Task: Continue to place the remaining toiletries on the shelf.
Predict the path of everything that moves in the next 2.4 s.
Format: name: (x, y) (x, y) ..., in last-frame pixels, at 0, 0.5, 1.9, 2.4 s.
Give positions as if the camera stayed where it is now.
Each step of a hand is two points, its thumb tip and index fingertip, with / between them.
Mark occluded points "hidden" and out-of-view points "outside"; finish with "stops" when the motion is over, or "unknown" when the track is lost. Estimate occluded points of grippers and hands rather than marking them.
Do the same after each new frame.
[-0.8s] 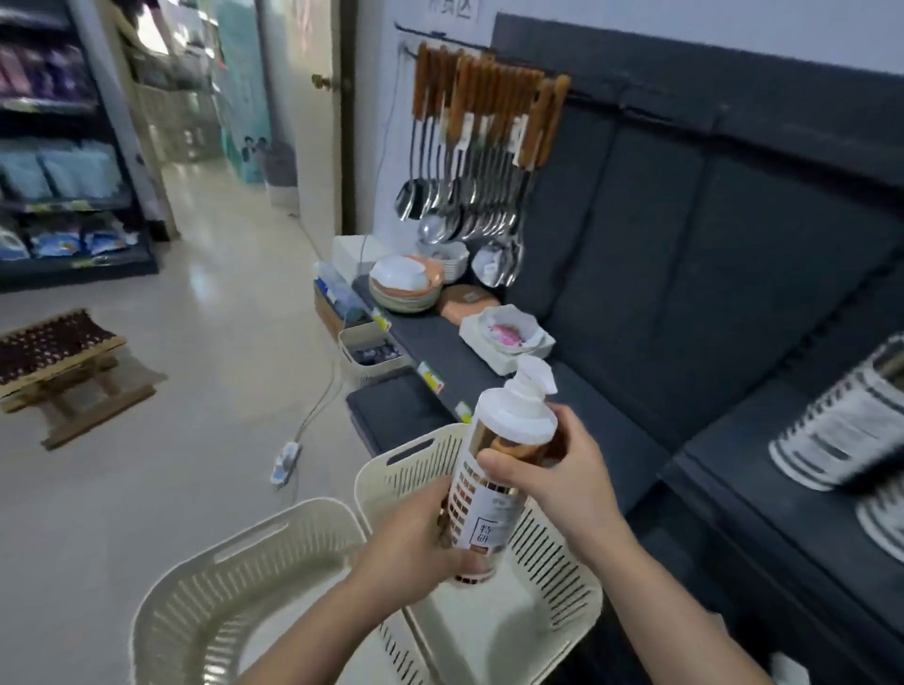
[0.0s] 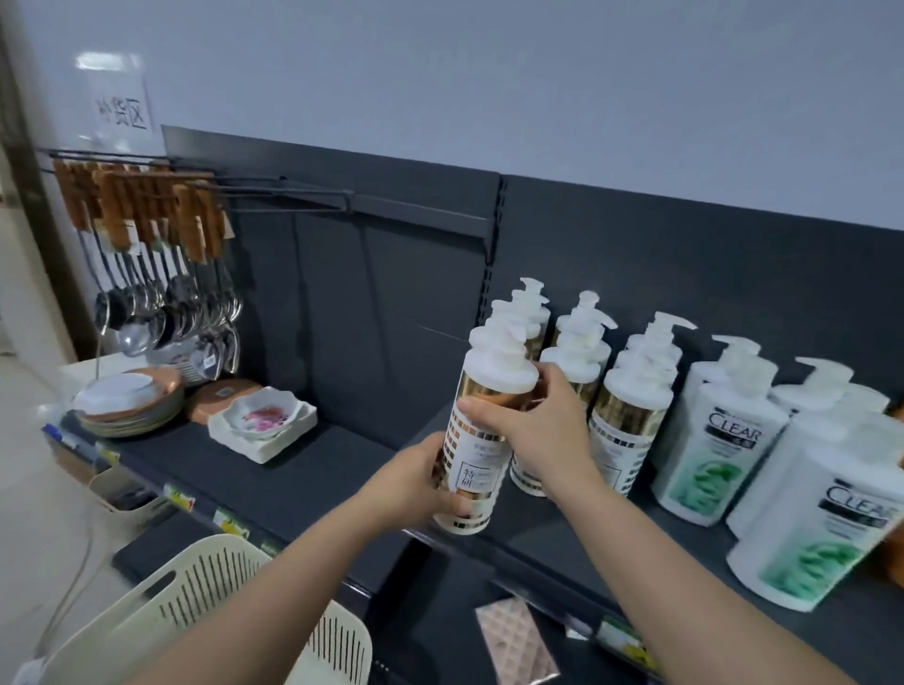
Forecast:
left hand: (473, 509)/(471, 450) (462, 486)/(471, 438) (461, 477)/(477, 429) (460, 465)/(445, 436)
right hand: (458, 404)/(509, 371) (450, 396)/(503, 372) (454, 445)/(491, 422) (518, 507)/(549, 465)

